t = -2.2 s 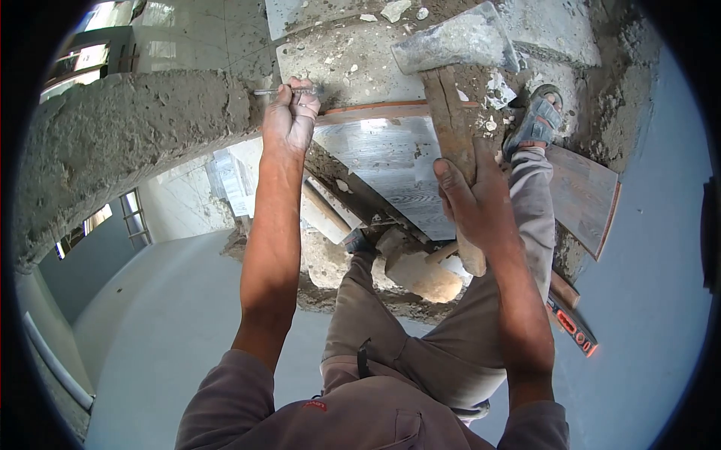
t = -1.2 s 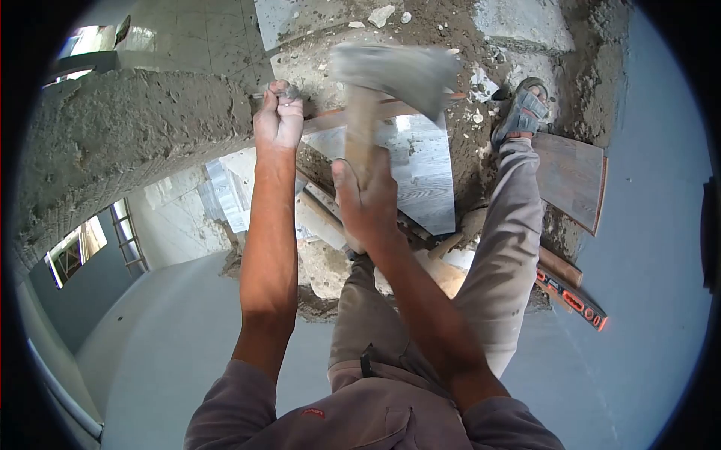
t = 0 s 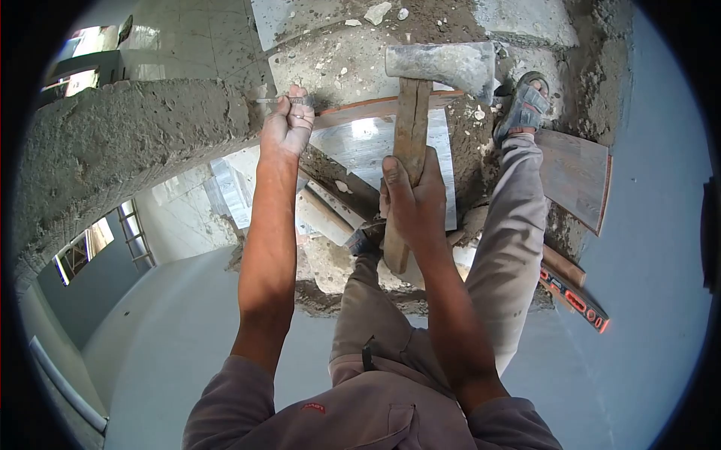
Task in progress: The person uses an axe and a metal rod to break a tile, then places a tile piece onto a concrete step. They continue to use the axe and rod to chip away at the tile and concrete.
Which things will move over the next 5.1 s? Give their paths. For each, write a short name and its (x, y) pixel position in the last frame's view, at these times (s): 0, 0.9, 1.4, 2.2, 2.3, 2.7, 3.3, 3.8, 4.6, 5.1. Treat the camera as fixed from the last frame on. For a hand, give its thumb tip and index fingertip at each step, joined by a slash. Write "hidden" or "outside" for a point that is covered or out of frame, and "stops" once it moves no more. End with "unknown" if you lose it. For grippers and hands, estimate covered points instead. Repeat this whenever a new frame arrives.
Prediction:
axe with wooden handle: (412, 126) (402, 112) (413, 106) (327, 126) (348, 120) (427, 114) (429, 118) (372, 118) (465, 104) (452, 117)
metal chisel rod: (282, 100) (285, 95) (286, 87) (279, 91) (274, 92) (304, 94) (298, 96) (292, 84) (300, 90) (299, 91)
left hand: (281, 99)/(286, 94) (284, 92)/(289, 88) (279, 84)/(281, 78) (272, 85)/(272, 82) (267, 82)/(268, 79) (303, 91)/(307, 89) (300, 91)/(301, 89) (307, 74)/(312, 71) (306, 84)/(308, 81) (305, 85)/(308, 83)
right hand: (390, 162)/(398, 161) (374, 145)/(382, 148) (383, 130)/(388, 135) (322, 153)/(337, 152) (333, 145)/(349, 144) (407, 134)/(406, 139) (412, 140)/(410, 147) (379, 123)/(380, 136) (459, 108)/(443, 118) (445, 125)/(432, 136)

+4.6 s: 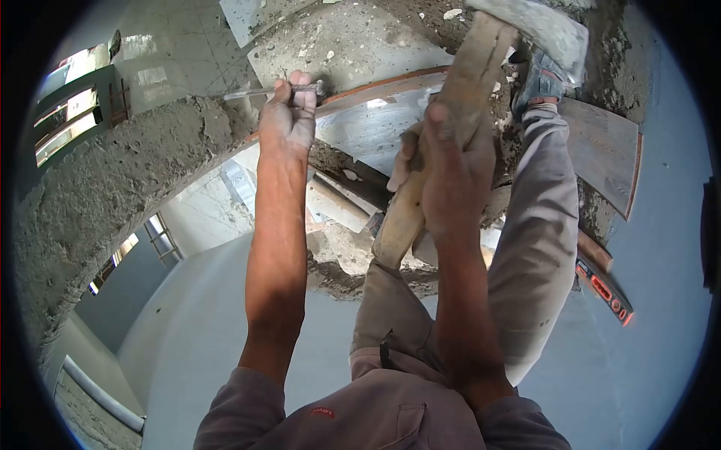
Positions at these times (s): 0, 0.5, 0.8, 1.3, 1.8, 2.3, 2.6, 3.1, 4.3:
axe with wooden handle: (464, 96) (452, 107) (365, 110) (384, 112) (419, 110) (380, 115) (294, 167) (331, 145) (503, 368)
metal chisel rod: (274, 91) (276, 91) (272, 85) (262, 96) (281, 105) (264, 110) (238, 116) (251, 118) (293, 322)
left hand: (279, 83)/(283, 79) (280, 83)/(284, 80) (276, 74)/(282, 69) (261, 89)/(270, 85) (282, 97)/(290, 92) (256, 106)/(262, 102) (238, 113)/(244, 104) (244, 112)/(250, 109) (284, 318)/(291, 316)
right hand: (453, 106)/(438, 114) (441, 122)/(430, 132) (358, 119)/(362, 127) (362, 129)/(366, 136) (402, 136)/(397, 141) (360, 161)/(373, 157) (303, 201)/(321, 185) (320, 203)/(344, 182) (477, 376)/(490, 366)

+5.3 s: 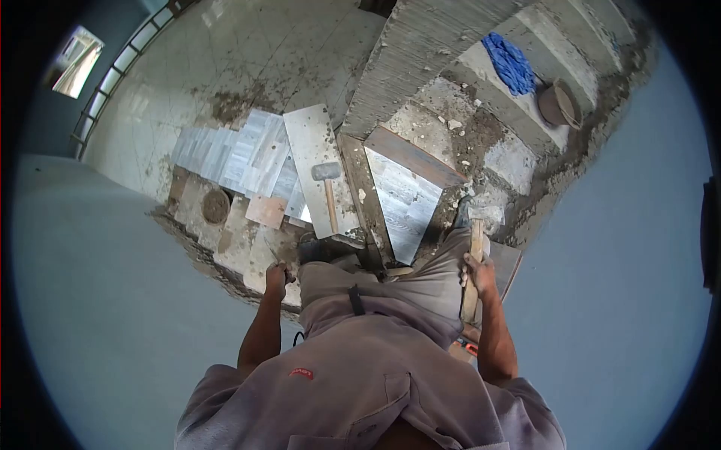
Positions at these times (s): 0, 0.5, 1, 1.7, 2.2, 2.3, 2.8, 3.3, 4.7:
axe with wooden handle: (477, 247) (476, 199) (477, 198) (486, 197) (481, 211) (481, 215) (483, 236) (472, 256) (487, 198)
metal chisel rod: (287, 273) (311, 235) (303, 229) (310, 225) (345, 227) (341, 232) (343, 213) (349, 239) (414, 132)
left hand: (283, 261)/(286, 265) (306, 231)/(309, 232) (306, 229)/(304, 227) (312, 225)/(309, 223) (342, 224)/(345, 228) (344, 231)/(347, 236) (343, 211)/(347, 212) (351, 235)/(353, 236) (415, 129)/(414, 128)
right hand: (468, 256)/(470, 257) (470, 211)/(473, 212) (476, 210)/(475, 210) (483, 211)/(482, 212) (479, 213)/(474, 215) (479, 216)/(475, 220) (476, 239)/(474, 243) (466, 258)/(465, 263) (481, 206)/(478, 210)

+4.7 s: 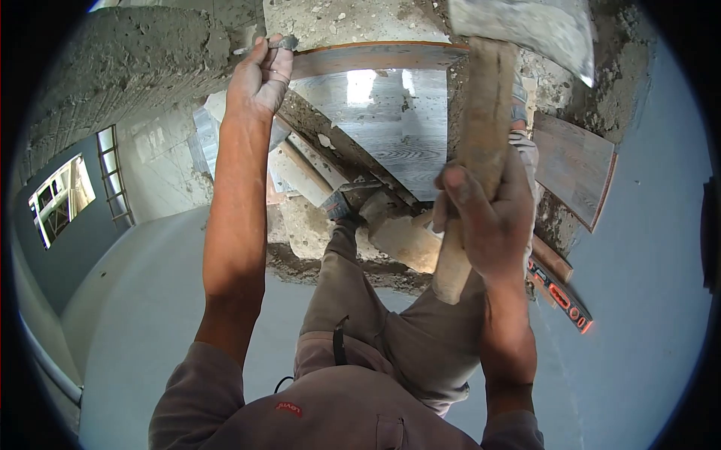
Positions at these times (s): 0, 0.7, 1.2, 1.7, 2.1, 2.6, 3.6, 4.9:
axe with wooden handle: (484, 118) (409, 75) (284, 74) (273, 72) (412, 51) (368, 63) (307, 119) (410, 91)
metal chisel rod: (265, 46) (257, 37) (247, 42) (237, 43) (291, 36) (257, 50) (251, 51) (274, 75)
left hand: (259, 44)/(263, 40) (243, 35)/(249, 32) (238, 32)/(246, 28) (232, 37)/(244, 32) (292, 31)/(297, 33) (247, 42)/(253, 41) (237, 46)/(245, 44) (265, 66)/(273, 65)
right hand: (457, 170)/(465, 165) (337, 121)/(370, 111) (284, 117)/(307, 92) (280, 114)/(301, 97) (374, 95)/(398, 86) (340, 117)/(369, 100) (293, 144)/(315, 125) (370, 125)/(387, 119)

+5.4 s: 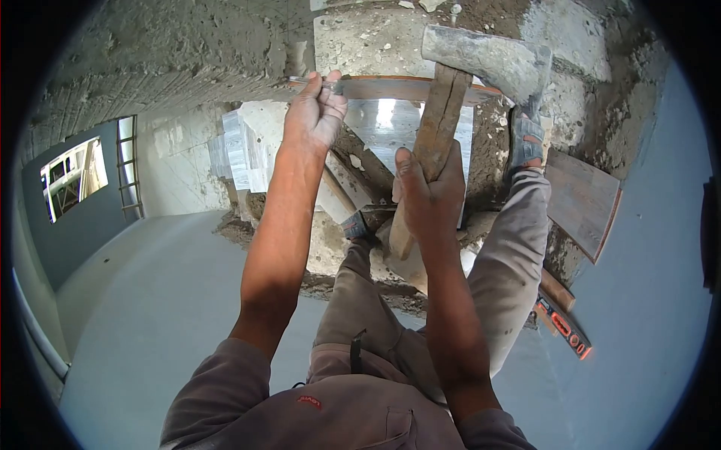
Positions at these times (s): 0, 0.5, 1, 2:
axe with wooden handle: (440, 118) (465, 71) (368, 85) (457, 84)
metal chisel rod: (315, 82) (318, 50) (310, 59) (323, 64)
left hand: (314, 76)/(317, 76) (315, 41)/(323, 41) (307, 44)/(314, 46) (327, 50)/(336, 52)
right hand: (406, 155)/(418, 151) (418, 84)/(427, 84) (365, 111)/(386, 97) (429, 106)/(439, 108)

